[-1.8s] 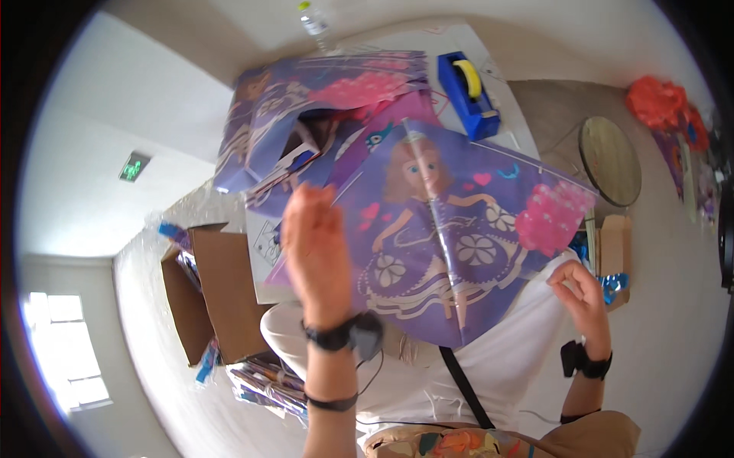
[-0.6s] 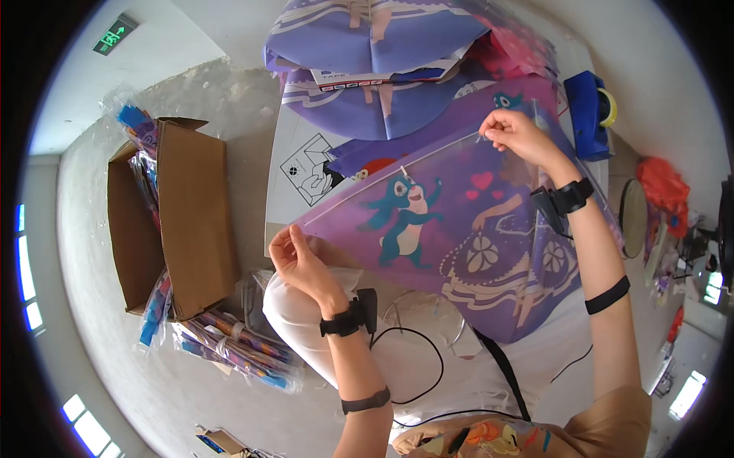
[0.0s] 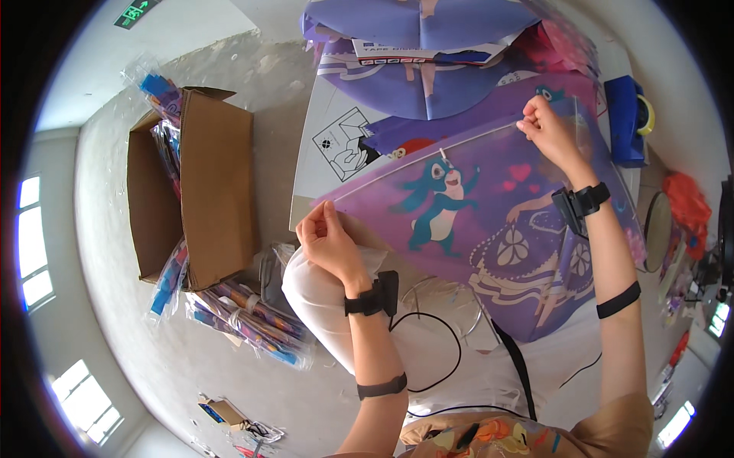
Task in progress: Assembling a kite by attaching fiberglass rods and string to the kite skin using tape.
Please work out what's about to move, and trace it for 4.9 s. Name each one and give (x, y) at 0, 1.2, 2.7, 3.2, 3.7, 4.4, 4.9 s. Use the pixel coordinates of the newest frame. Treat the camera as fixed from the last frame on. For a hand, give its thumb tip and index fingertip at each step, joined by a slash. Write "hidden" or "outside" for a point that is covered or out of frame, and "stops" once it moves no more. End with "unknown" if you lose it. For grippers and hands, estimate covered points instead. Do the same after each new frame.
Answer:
purple princess kite skin: (522, 220) (521, 211) (520, 207) (534, 210) stops
left hand: (327, 202)/(327, 206) (327, 202)/(327, 207) (328, 204)/(308, 198) (454, 184)/(433, 146) (386, 212)/(336, 187) (445, 211)/(411, 163) (461, 177)/(441, 133)
right hand: (518, 123)/(526, 114) (512, 120)/(523, 111) (517, 119)/(531, 111) (452, 137)/(440, 134) (527, 112)/(517, 108) (472, 137)/(474, 135) (630, 146)/(635, 144)

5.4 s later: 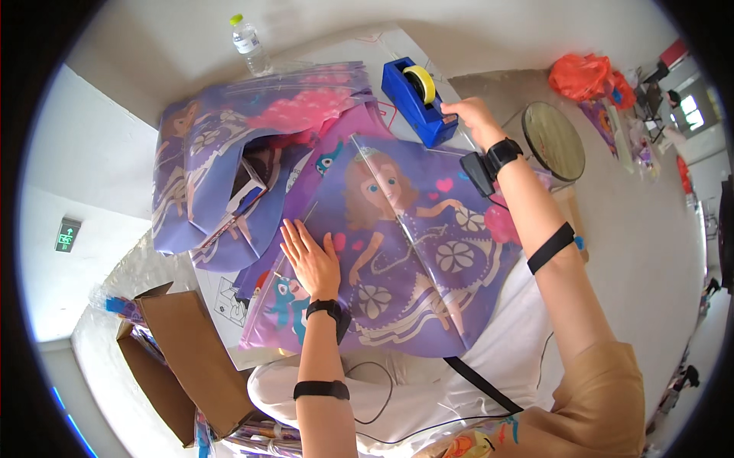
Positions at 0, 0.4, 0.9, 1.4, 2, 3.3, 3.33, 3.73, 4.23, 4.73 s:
right hand: (436, 104)/(438, 111) (451, 116)/(455, 125) (440, 148)/(437, 150) (317, 201)/(321, 198) (317, 200)/(322, 193) (324, 185)/(323, 183) (326, 184)/(326, 182) (464, 94)/(468, 94) (440, 98)/(443, 108) (453, 130)/(456, 137)

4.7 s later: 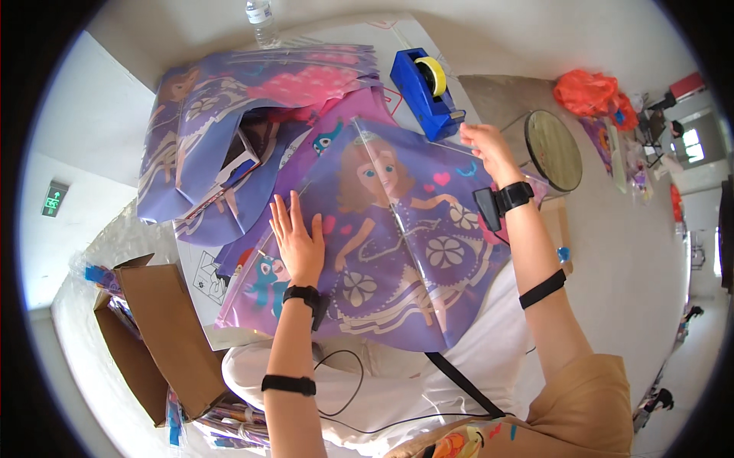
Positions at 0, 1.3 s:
left hand: (311, 213)/(293, 191) (277, 250)/(266, 229)
right hand: (458, 125)/(459, 132) (293, 219)/(302, 203)

